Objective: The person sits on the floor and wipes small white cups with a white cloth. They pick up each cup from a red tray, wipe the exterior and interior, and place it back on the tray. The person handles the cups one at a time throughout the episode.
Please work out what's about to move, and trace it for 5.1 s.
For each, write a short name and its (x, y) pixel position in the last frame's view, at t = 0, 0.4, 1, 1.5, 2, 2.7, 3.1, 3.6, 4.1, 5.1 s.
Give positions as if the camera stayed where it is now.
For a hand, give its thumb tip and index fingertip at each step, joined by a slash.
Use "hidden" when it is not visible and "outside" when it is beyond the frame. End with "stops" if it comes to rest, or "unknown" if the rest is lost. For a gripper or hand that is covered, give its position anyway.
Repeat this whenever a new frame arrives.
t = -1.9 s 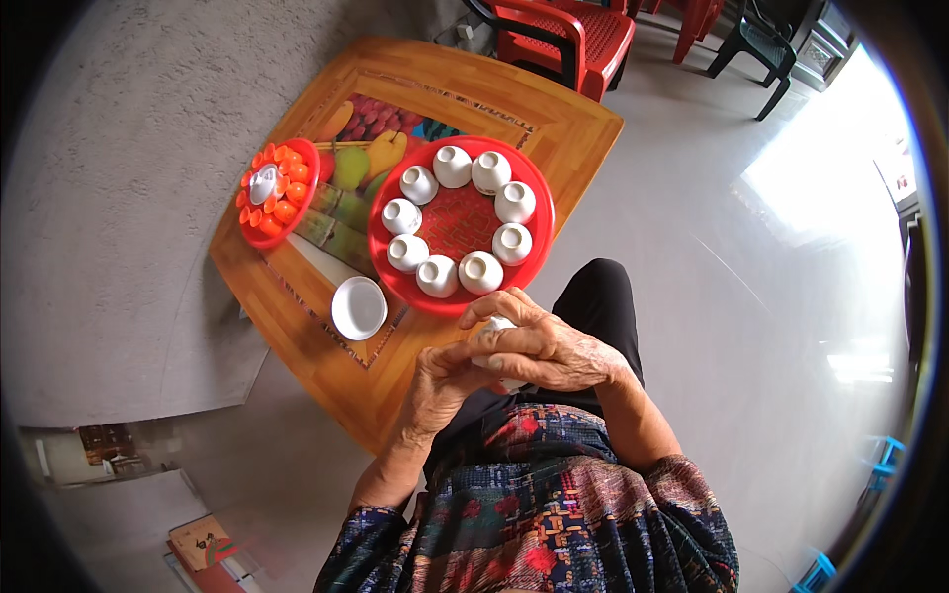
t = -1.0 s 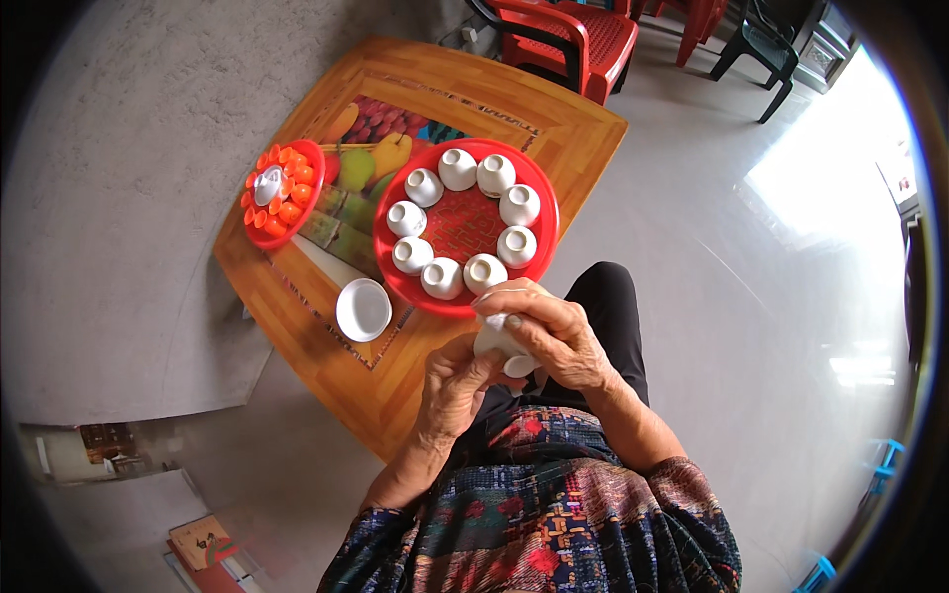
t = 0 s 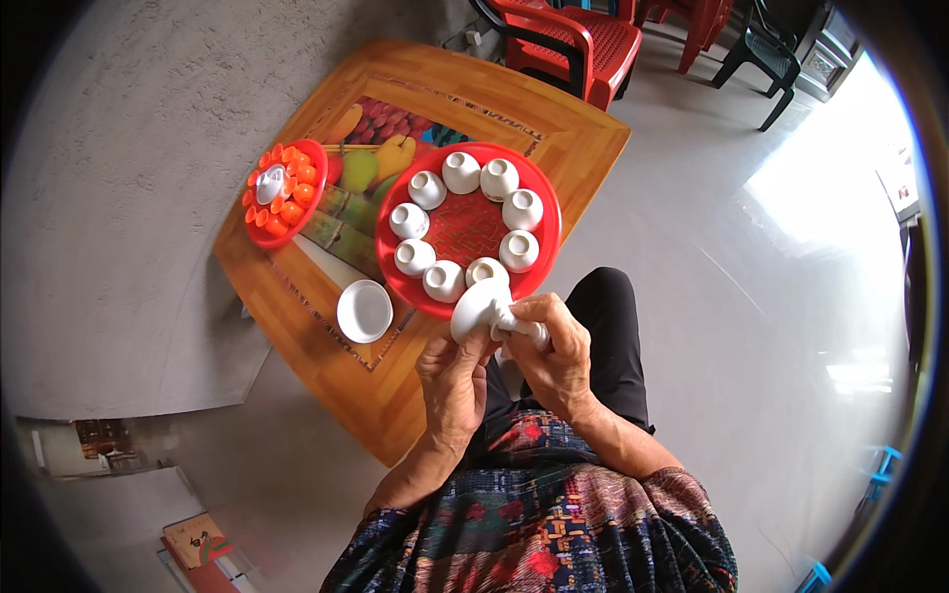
white ceramic lid with round knob: (477, 311) (472, 306) (482, 314) (518, 337) (513, 325) (495, 297) (511, 320) (496, 314) (489, 314) (518, 333)
white wiping cloth: (520, 325) (499, 310) (496, 324) (535, 311) (507, 294) (525, 311) (529, 293) (529, 302) (537, 326) (548, 323)
left hand: (474, 327)/(475, 310) (470, 322)/(469, 315) (472, 324)/(475, 318) (496, 348)/(500, 338) (479, 330)/(498, 322) (468, 322)/(490, 306) (487, 332)/(504, 316) (475, 337)/(493, 317) (475, 339)/(486, 328) (514, 364)/(514, 344)
right hand: (511, 332)/(514, 312) (505, 334)/(501, 316) (507, 342)/(502, 324) (529, 317)/(517, 302) (528, 291)/(512, 279) (512, 337)/(510, 319) (536, 306)/(537, 289) (534, 322)/(537, 304) (534, 326)/(532, 298) (540, 326)/(538, 306)

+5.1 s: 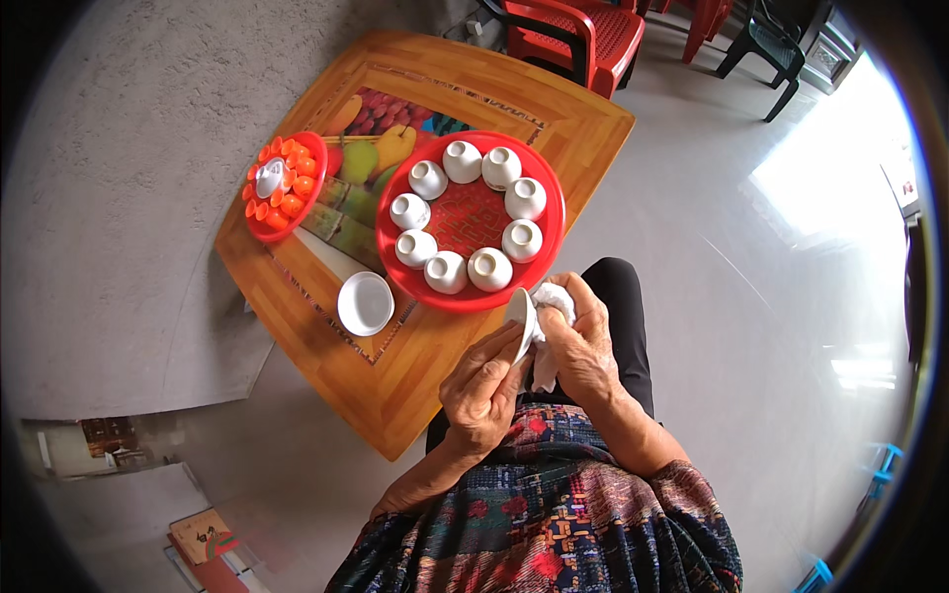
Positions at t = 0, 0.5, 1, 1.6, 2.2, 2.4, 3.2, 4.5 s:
white ceramic lid with round knob: (520, 325) (522, 328) (518, 327) (503, 317) (513, 309) (505, 316) (498, 333) (483, 338)
white wiping cloth: (552, 314) (554, 314) (556, 316) (537, 312) (549, 312) (539, 316) (552, 306) (502, 323)
left hand: (517, 357)/(517, 336) (521, 361)/(516, 352) (521, 358)/(520, 342) (501, 338)/(504, 321) (502, 341)/(477, 288) (510, 334)/(485, 289) (465, 314)/(501, 293) (459, 314)/(491, 294)
right hand: (544, 317)/(541, 297) (547, 309)/(540, 294) (546, 326)/(537, 294) (536, 306)/(525, 274) (537, 318)/(533, 277) (531, 320)/(529, 285) (531, 315)/(550, 282) (501, 356)/(491, 325)

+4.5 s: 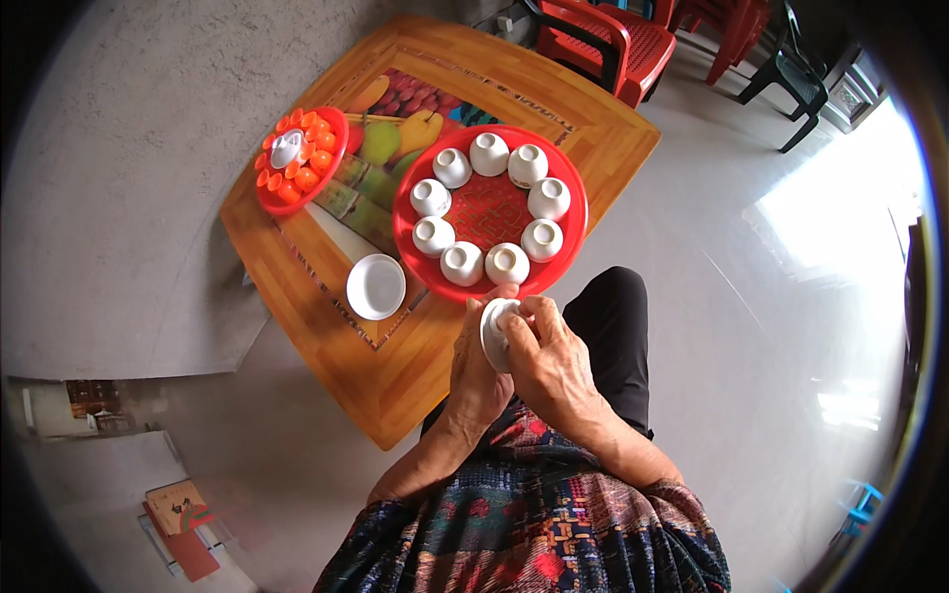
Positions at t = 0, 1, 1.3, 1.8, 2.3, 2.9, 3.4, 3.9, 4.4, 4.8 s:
white ceramic lid with round knob: (497, 334) (512, 328) (516, 335) (500, 296) (527, 346) (500, 308) (503, 313) (465, 250) (512, 163) (529, 163)
white wiping cloth: (517, 320) (525, 321) (537, 310) (520, 332) (539, 334) (537, 334) (535, 326) (611, 296) stops
left hand: (476, 307)/(508, 290) (504, 326)/(515, 312) (489, 326)/(506, 317) (458, 301)/(482, 291) (514, 337)/(531, 322) (461, 300)/(485, 288) (516, 339)/(502, 302) (466, 258)/(450, 231) (517, 165)/(505, 146) (534, 160)/(522, 144)
right hand: (513, 354)/(507, 322) (528, 345)/(519, 323) (544, 330)/(533, 304) (512, 341)/(513, 327) (549, 355)/(519, 327) (535, 327)/(522, 306) (537, 335)/(526, 314) (622, 287)/(601, 284) stops

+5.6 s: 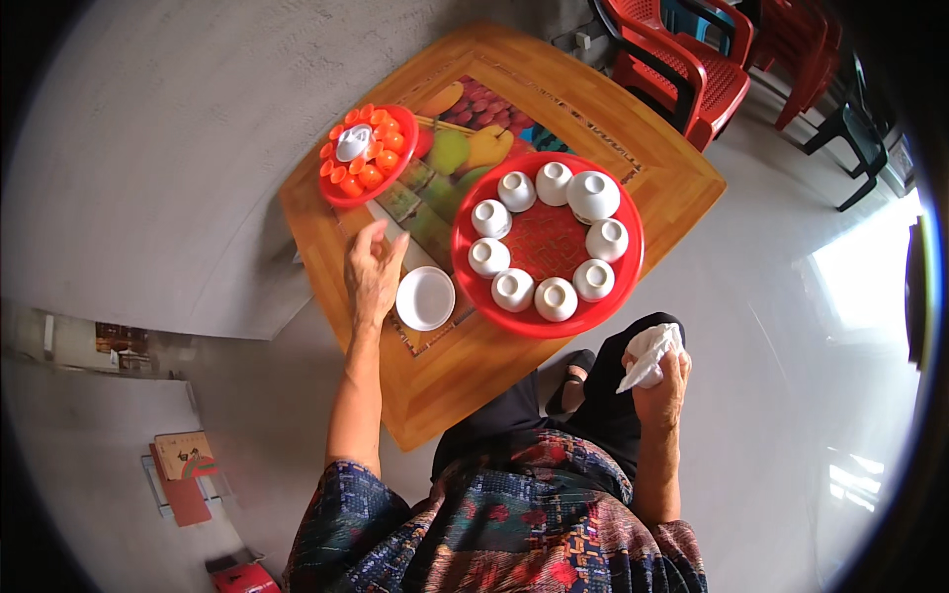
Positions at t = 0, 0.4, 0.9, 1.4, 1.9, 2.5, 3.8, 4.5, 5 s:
white flared tea bowl: (426, 298) (424, 303) (492, 335) (555, 384) hidden hidden hidden (563, 366) (555, 351)
white wiping cloth: (649, 354) (616, 369) (523, 365) (568, 370) (553, 404) (600, 399) (558, 378) (604, 379) (573, 385)
left hand: (408, 237)/(385, 224) (417, 298)/(419, 301) (501, 335)/(519, 321) (565, 372)/(579, 351) (562, 402)/(576, 373) (594, 420)/(596, 369) (580, 394)/(580, 356) (548, 386)/(569, 328) (523, 340)/(560, 309)
right hand: (660, 347)/(644, 341) (639, 345)/(613, 350) (526, 375)/(524, 348) (566, 334)/(562, 320) (555, 395)/(554, 365) (603, 378)/(604, 347) (568, 386)/(586, 340) (591, 379)/(601, 326) (584, 386)/(593, 372)

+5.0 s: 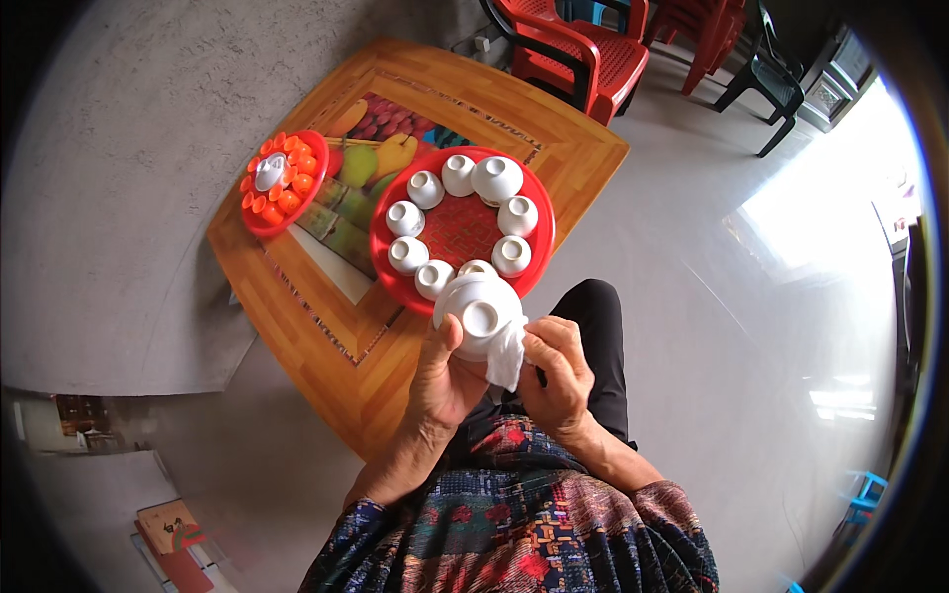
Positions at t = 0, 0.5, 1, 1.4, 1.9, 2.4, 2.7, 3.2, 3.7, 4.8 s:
white flared tea bowl: (476, 316) (474, 315) (486, 317) (503, 351) (516, 356) (528, 361) (521, 374) (512, 359) (506, 325) (480, 309)
white wiping cloth: (507, 353) (505, 362) (510, 392) (510, 321) (490, 337) (563, 314) (522, 325) (524, 294) (494, 373) (501, 350)
left hand: (446, 316)/(479, 285) (481, 335)/(471, 298) (483, 330)/(495, 312) (477, 344)/(507, 339) (472, 342)/(499, 330) (491, 367)/(519, 342) (517, 374)/(531, 358) (488, 365)/(504, 345) (474, 341)/(501, 312) (448, 320)/(477, 290)
right hand: (519, 353)/(522, 335) (523, 360)/(514, 342) (514, 381)/(509, 362) (512, 337)/(506, 296) (500, 353)/(491, 303) (568, 320)/(539, 299) (530, 348)/(526, 330) (534, 318)/(523, 303) (509, 377)/(509, 348) (521, 357)/(515, 337)

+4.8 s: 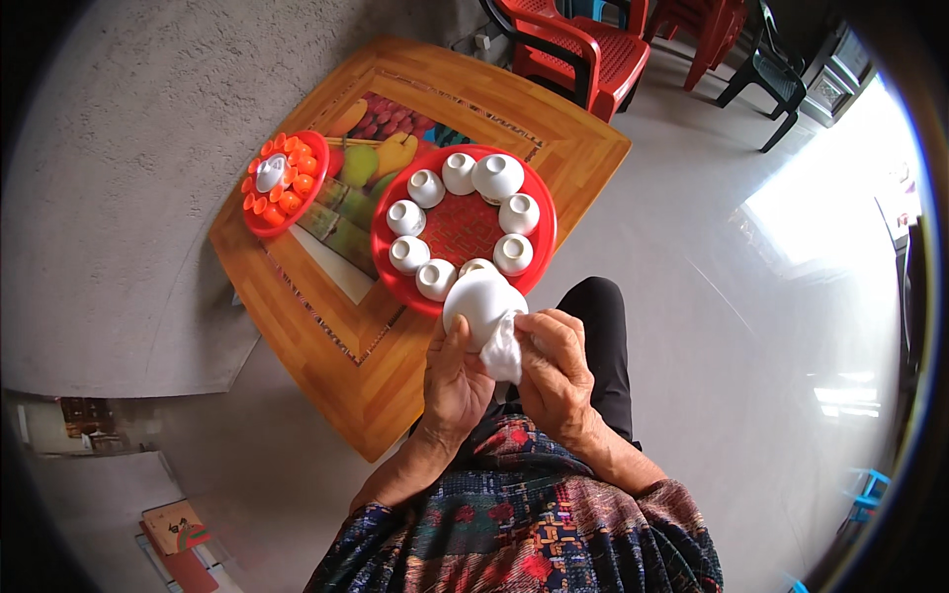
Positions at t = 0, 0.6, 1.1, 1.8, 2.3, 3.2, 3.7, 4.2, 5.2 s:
white flared tea bowl: (482, 308) (511, 336) (487, 298) (506, 311) (529, 369) (488, 323) (473, 323) (480, 326) (508, 351)
white wiping cloth: (503, 350) (525, 284) (532, 311) (554, 290) (509, 318) (525, 303) (515, 317) (519, 363) (539, 334)
left hand: (450, 320)/(478, 289) (491, 340)/(508, 314) (454, 308)/(493, 283) (460, 317)/(498, 291) (505, 351)/(526, 330) (440, 309)/(479, 286) (437, 320)/(466, 295) (457, 329)/(478, 328) (489, 339)/(506, 313)
right hand: (523, 356)/(516, 337) (527, 303)/(516, 282) (523, 323)/(525, 288) (557, 293)/(543, 266) (521, 345)/(507, 317) (531, 335)/(525, 302) (517, 341)/(515, 318) (521, 363)/(524, 347) (560, 326)/(549, 317)

